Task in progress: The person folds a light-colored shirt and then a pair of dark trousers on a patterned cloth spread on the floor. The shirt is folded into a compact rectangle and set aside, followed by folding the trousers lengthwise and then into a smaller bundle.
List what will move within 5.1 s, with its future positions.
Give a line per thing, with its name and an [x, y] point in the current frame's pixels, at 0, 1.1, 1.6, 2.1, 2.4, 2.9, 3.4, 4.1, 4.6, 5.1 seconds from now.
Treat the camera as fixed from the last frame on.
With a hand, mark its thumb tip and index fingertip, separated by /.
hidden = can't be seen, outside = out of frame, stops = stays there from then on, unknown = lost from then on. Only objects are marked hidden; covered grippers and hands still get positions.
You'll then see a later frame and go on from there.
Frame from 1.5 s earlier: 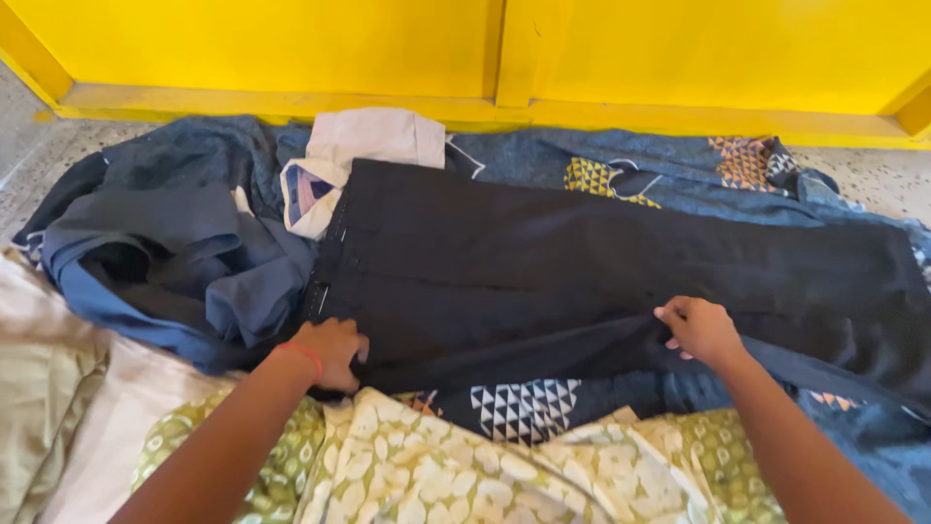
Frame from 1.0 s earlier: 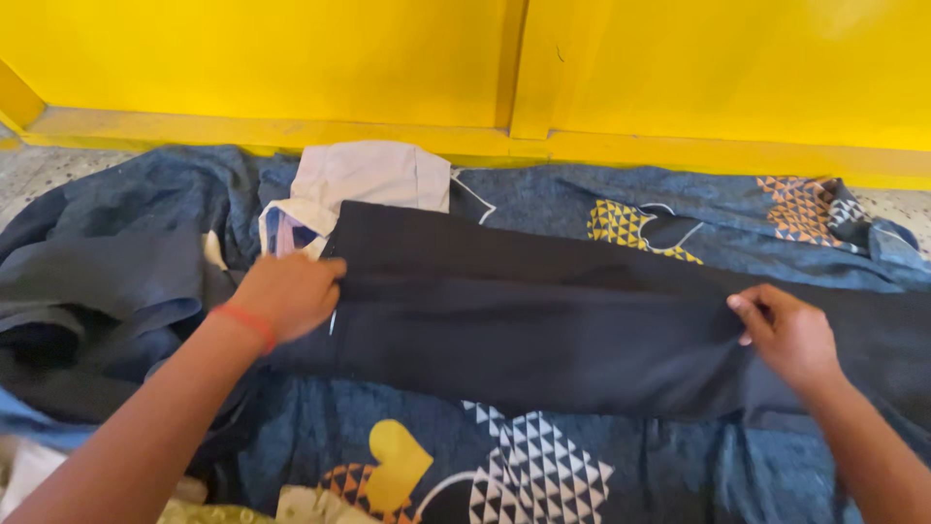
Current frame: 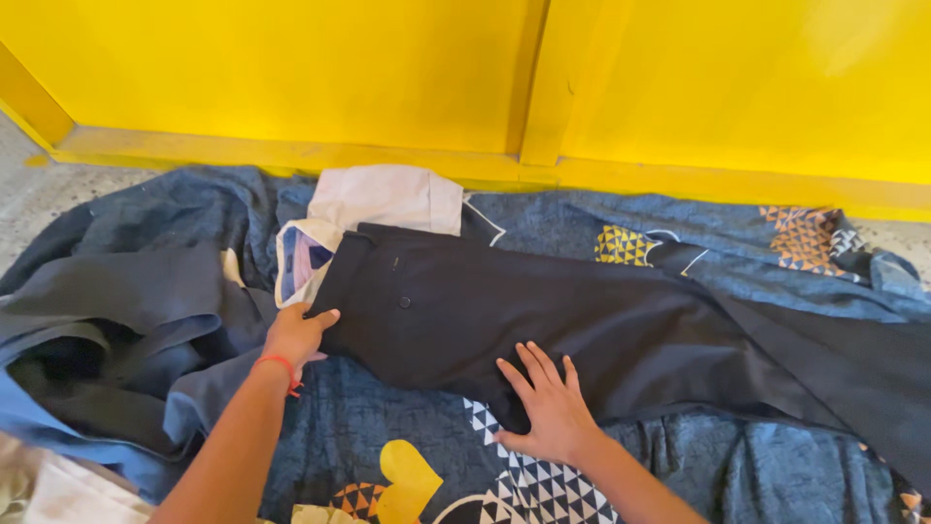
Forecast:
black trousers: [626, 342] [622, 374] [605, 386] [599, 379] [602, 379] [593, 374] [601, 379] [617, 389] [618, 377] [617, 377]
left hand: [335, 311]/[319, 307] [323, 348]/[315, 314] [315, 308]/[309, 300] [318, 302]/[312, 290] [315, 296]/[312, 287] [309, 276]/[315, 269] [379, 377]/[381, 333] [445, 427]/[436, 349] [447, 429]/[444, 342] [473, 420]/[444, 337]
right hand: [502, 438]/[501, 359] [477, 436]/[469, 366] [475, 445]/[466, 339] [471, 323]/[479, 303] [471, 298]/[478, 291] [469, 294]/[476, 284] [434, 380]/[453, 335] [512, 402]/[526, 360] [524, 443]/[530, 388] [574, 401]/[576, 378]

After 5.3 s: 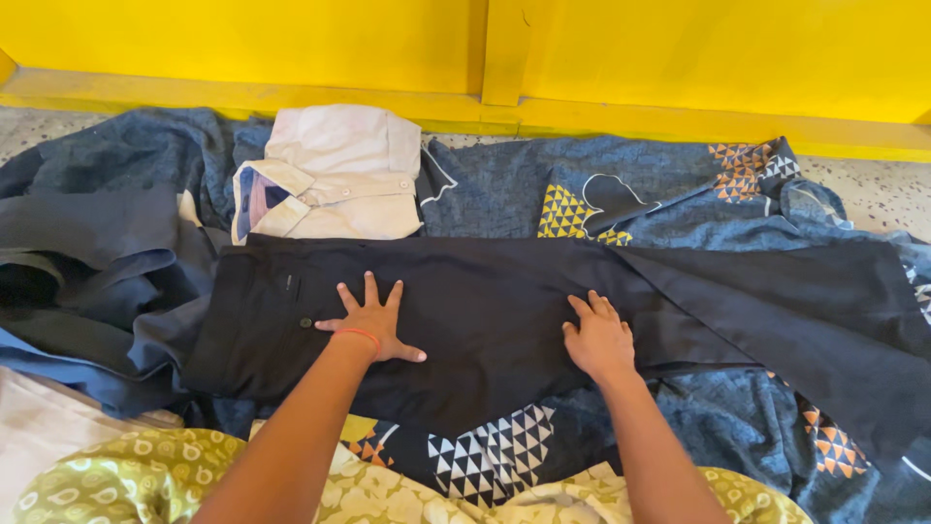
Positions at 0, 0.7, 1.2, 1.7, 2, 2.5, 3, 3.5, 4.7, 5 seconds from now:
black trousers: [560, 316] [552, 319] [536, 331] [540, 327] [535, 327] [527, 328] [530, 324] [527, 328] [539, 325] [547, 320]
left hand: [421, 362]/[399, 282] [552, 311]/[527, 265] [562, 314]/[550, 264] [564, 317]/[558, 268] [566, 315]/[559, 265] [565, 315]/[557, 267] [567, 316]/[562, 263] [570, 319]/[561, 266] [632, 386]/[626, 378] [649, 381]/[640, 368]
right hand: [564, 323]/[572, 293] [652, 343]/[650, 315] [796, 388]/[816, 374] [859, 273]/[887, 256] [762, 318]/[784, 304] [845, 313]/[848, 328] [885, 294]/[916, 291] [876, 339]/[877, 351] outside [797, 309]/[852, 283]

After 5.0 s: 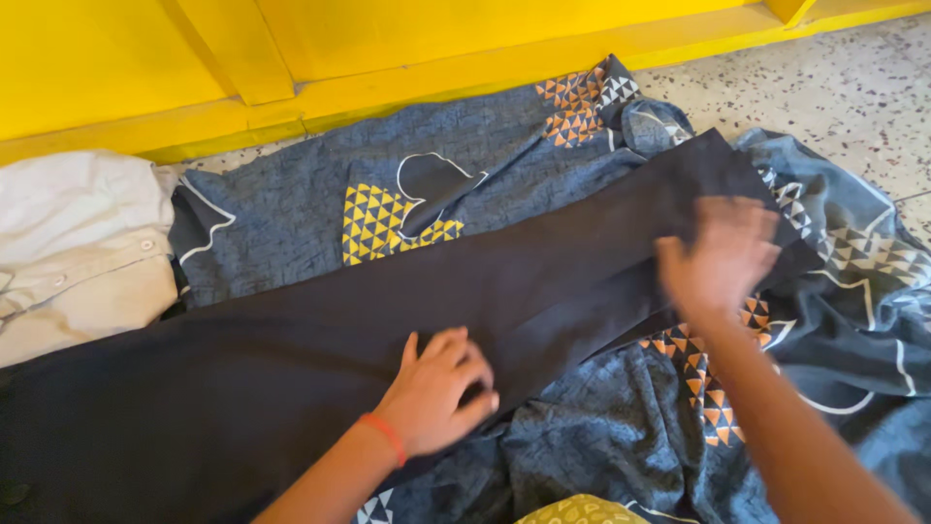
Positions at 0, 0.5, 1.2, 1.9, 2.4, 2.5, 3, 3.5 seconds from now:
left hand: [493, 407]/[484, 390] [508, 328]/[492, 270] [511, 330]/[496, 271] [532, 333]/[531, 271] [582, 369]/[568, 366] [581, 372]/[565, 368] [553, 330]/[549, 292] [556, 337]/[550, 295]
right hand: [665, 245]/[710, 202] [671, 244]/[707, 207] [637, 221]/[665, 186] [766, 249]/[820, 241] [796, 250]/[835, 242] [805, 257]/[833, 252] [771, 270]/[821, 266] [772, 234]/[794, 245]

